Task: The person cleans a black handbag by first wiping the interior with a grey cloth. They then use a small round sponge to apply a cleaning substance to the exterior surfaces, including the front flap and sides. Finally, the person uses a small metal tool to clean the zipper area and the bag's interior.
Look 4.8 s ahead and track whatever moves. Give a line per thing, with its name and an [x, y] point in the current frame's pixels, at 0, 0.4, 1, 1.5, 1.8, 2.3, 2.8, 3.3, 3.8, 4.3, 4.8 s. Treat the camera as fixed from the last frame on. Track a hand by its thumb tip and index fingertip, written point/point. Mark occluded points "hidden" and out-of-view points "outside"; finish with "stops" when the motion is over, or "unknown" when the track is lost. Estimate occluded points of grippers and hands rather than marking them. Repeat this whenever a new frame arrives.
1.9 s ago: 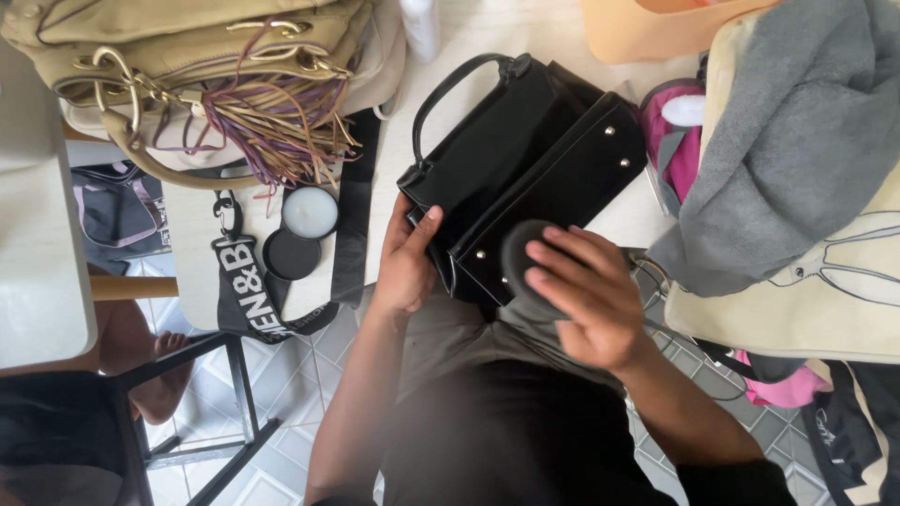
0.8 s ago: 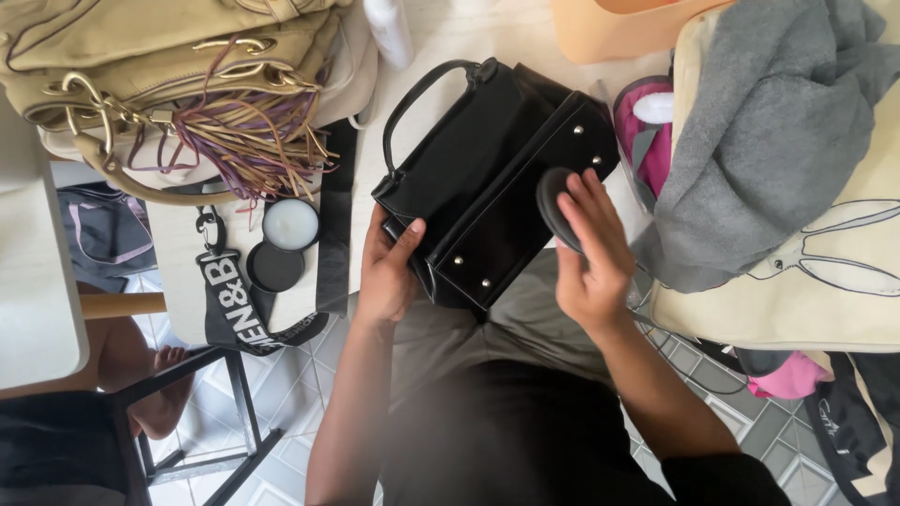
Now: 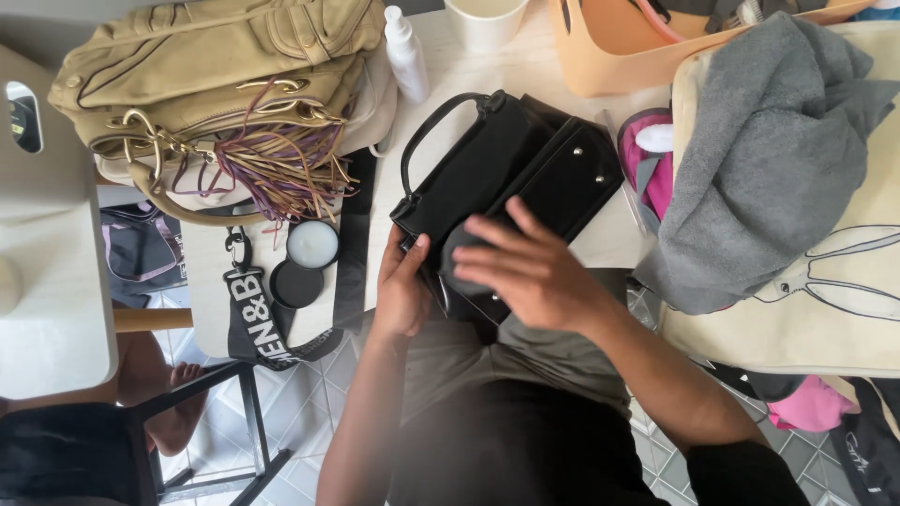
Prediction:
round black sponge: [474, 256] [460, 259] [560, 230] [546, 246] [543, 241] [526, 245] [619, 211] [511, 329] [505, 274] [583, 152] [489, 292]
left hand: [424, 239]/[418, 208] [424, 240]/[420, 212] [442, 275]/[420, 220] [489, 306]/[429, 220] [481, 295]/[426, 221] [467, 280]/[429, 227] [462, 283]/[423, 231] [464, 277]/[424, 226] [465, 277]/[424, 225] [464, 283]/[428, 232] [463, 284]/[426, 230]
right hand: [485, 272]/[460, 268] [472, 272]/[446, 269] [556, 254]/[544, 227] [540, 272]/[535, 247] [542, 265]/[540, 239] [529, 275]/[509, 246] [618, 233]/[618, 196] [528, 333]/[506, 309] [507, 304]/[486, 277] [594, 186]/[583, 142] [510, 305]/[478, 290]

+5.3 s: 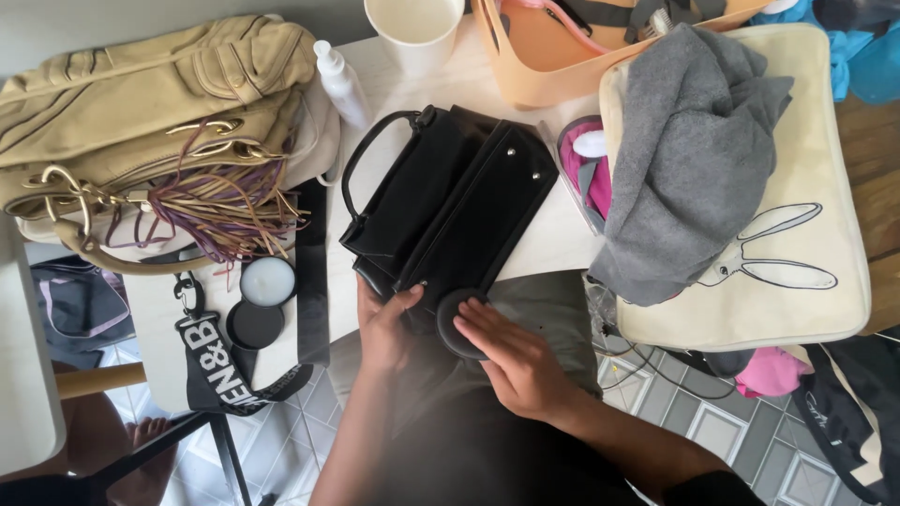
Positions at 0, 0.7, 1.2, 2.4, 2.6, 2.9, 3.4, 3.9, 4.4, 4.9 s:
black leather handbag: [447, 214] [448, 217] [446, 220] [448, 215] [448, 217] [449, 217] [449, 213] [445, 215] [457, 333] [477, 363]
round black sponge: [465, 323] [530, 310] [548, 290] [515, 264] [481, 380] [460, 321] [430, 320] [423, 342] [597, 261] [648, 311]
left hand: [422, 295]/[388, 255] [420, 293]/[384, 255] [418, 288]/[380, 249] [427, 296]/[385, 254] [421, 297]/[383, 257] [424, 295]/[387, 259] [417, 294]/[380, 255] [419, 305]/[376, 265] [384, 421]/[346, 357] [398, 434]/[358, 378]
right hand: [487, 347]/[459, 320] [549, 327]/[539, 295] [551, 314]/[546, 281] [516, 305]/[504, 274] [500, 367]/[469, 344] [485, 349]/[460, 324] [456, 333]/[423, 314] [461, 341]/[423, 329] [622, 288]/[613, 247] [647, 334]/[660, 311]

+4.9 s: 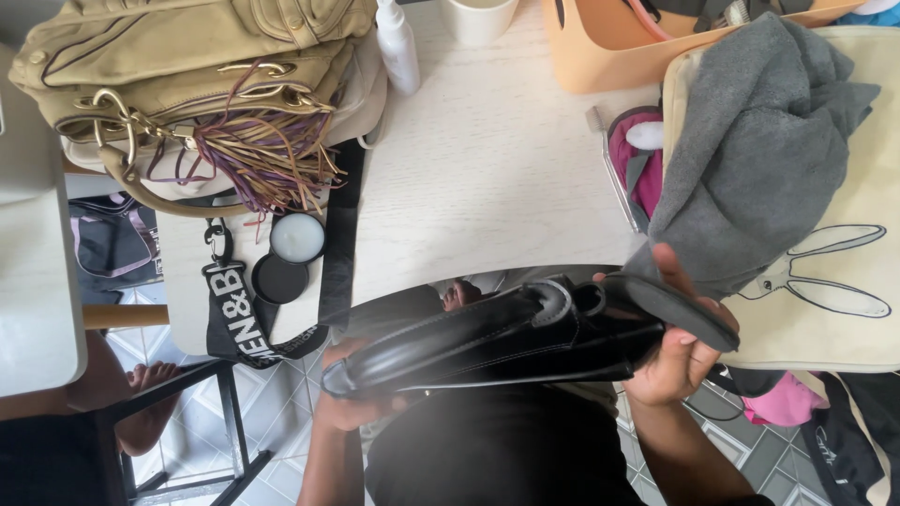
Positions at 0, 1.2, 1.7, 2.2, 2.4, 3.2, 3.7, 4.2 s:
black leather handbag: [495, 340] [519, 333] [525, 329] [532, 323] [527, 325] [491, 340] [498, 329] [507, 328]
round black sponge: [679, 311] [586, 296] [594, 315] [500, 434] [570, 422] [571, 110] [595, 126] [595, 126]
left hand: [404, 402]/[372, 340] [446, 400]/[472, 351] [457, 399]/[477, 346] [464, 390]/[477, 333] [458, 389]/[476, 330] [444, 386]/[466, 330] [453, 386]/[478, 322] [455, 388]/[479, 322]
right hand: [679, 332]/[696, 310] [603, 332]/[578, 307] [596, 361]/[588, 322] [536, 438]/[496, 425] [597, 414]/[570, 397] [508, 360]/[507, 288] [478, 352]/[489, 349] [496, 368]/[494, 329]

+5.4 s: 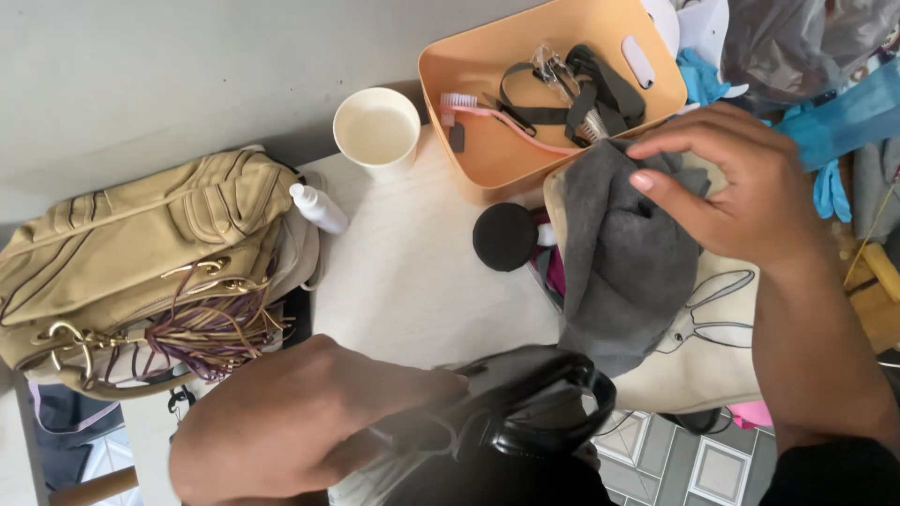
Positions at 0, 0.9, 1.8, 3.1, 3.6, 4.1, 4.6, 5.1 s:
black leather handbag: [499, 408] [401, 245] [396, 255] [421, 278] [427, 280] [425, 283] [429, 285] [434, 288]
small metal thread snips: hidden [502, 111] [571, 111] [450, 303] [440, 306] [502, 333] [434, 351] [441, 351]
left hand: [401, 437]/[462, 409] [311, 285]/[356, 238] [356, 286]/[345, 255] [362, 353]/[342, 335] [366, 362]/[352, 349] [361, 360]/[349, 342] [372, 361]/[354, 343] [384, 357]/[358, 354]
right hand: [631, 173]/[631, 157] [504, 116]/[510, 120] [574, 139]/[562, 90] [456, 321]/[452, 312] [443, 320]/[445, 322] [503, 350]/[494, 331] [441, 365]/[437, 372] [442, 360]/[442, 381]

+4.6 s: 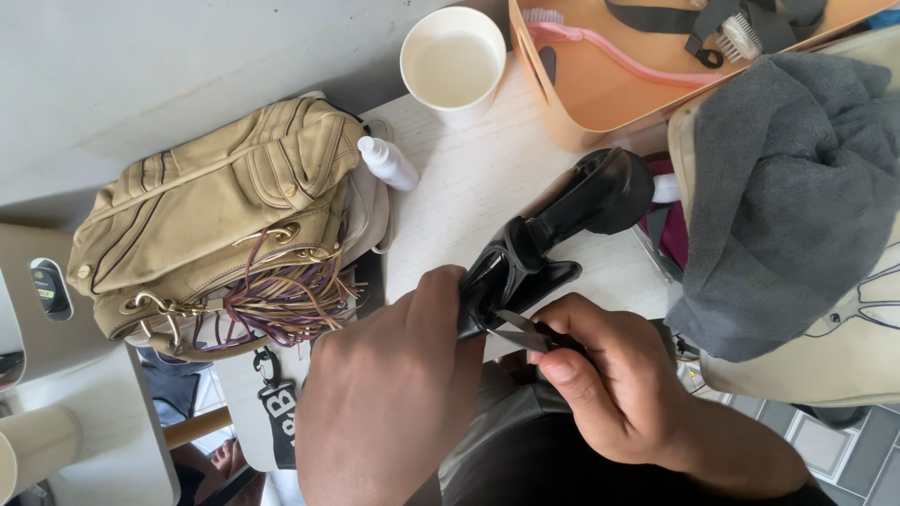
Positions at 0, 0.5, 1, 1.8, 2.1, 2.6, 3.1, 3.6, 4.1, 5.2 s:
black leather handbag: [527, 253] [537, 259] [533, 256] [521, 280] [517, 292] [535, 321] [526, 306] [542, 324] [540, 318] [518, 333]
small metal thread snips: [537, 336] [549, 339] [592, 328] [678, 247] [730, 259] [691, 281] [688, 271] [690, 277] [685, 275] [699, 305]
left hand: [459, 340]/[440, 321] [474, 338]/[447, 335] [455, 332]/[440, 332] [450, 315]/[429, 298] [430, 305]/[419, 271] [533, 340]/[514, 296] [511, 301]/[511, 254] [587, 331]/[563, 279] [563, 316]/[551, 264] [494, 346]/[403, 357]
right hand: [553, 358]/[537, 358] [555, 354]/[547, 372] [613, 350]/[587, 352] [655, 258]/[658, 252] [623, 277]/[697, 275] [598, 299]/[669, 289] [596, 287]/[663, 279] [596, 296]/[663, 283] [593, 289]/[663, 279] [625, 299]/[679, 301]

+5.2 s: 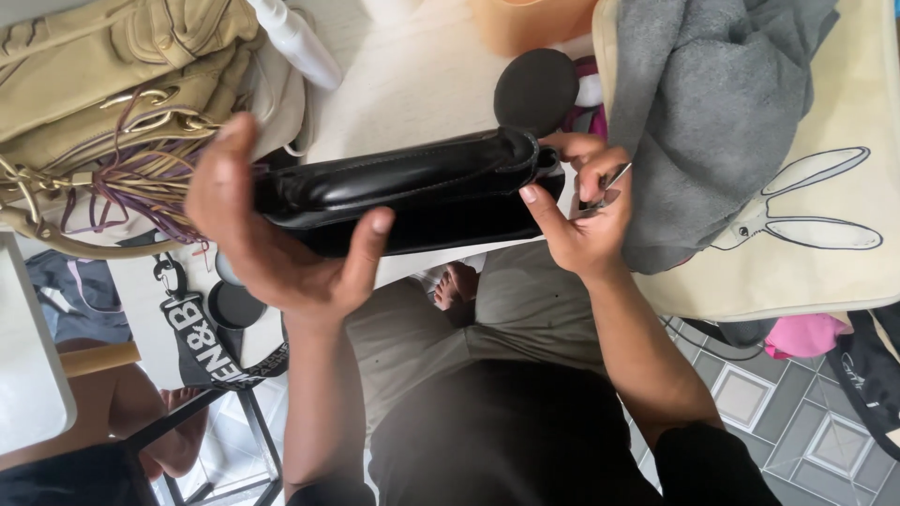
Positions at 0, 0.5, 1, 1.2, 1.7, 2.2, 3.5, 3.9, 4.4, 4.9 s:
small metal thread snips: [605, 191] [610, 149] [597, 129] [580, 119] [537, 141] [549, 148] [473, 259] [479, 263] [499, 264] [503, 256]
tan handbag with tassel: [120, 105] [120, 105] [120, 105] [120, 105] [120, 105] [120, 105] [120, 105] [93, 91] [60, 64] [106, 98]
small white spray bottle: [295, 39] [295, 39] [295, 39] [295, 39] [295, 39] [295, 39] [295, 39] [331, 48] [332, 73] [332, 73]
left hand: [377, 204]/[237, 164] [386, 253]/[283, 249] [400, 270]/[310, 262] [405, 272]/[314, 262] [411, 283]/[311, 272] [319, 225]/[271, 195] [251, 197]/[107, 78] [127, 111]/[69, 40] [87, 96]/[16, 51] [245, 202]/[228, 121]
right hand: [534, 188]/[586, 189] [535, 159]/[595, 161] [521, 137]/[583, 144] [514, 131]/[570, 138] [507, 159]/[542, 152] [512, 154]/[543, 150] [488, 244]/[494, 248] [498, 232]/[505, 252] [512, 230]/[507, 255] [518, 230]/[513, 248]

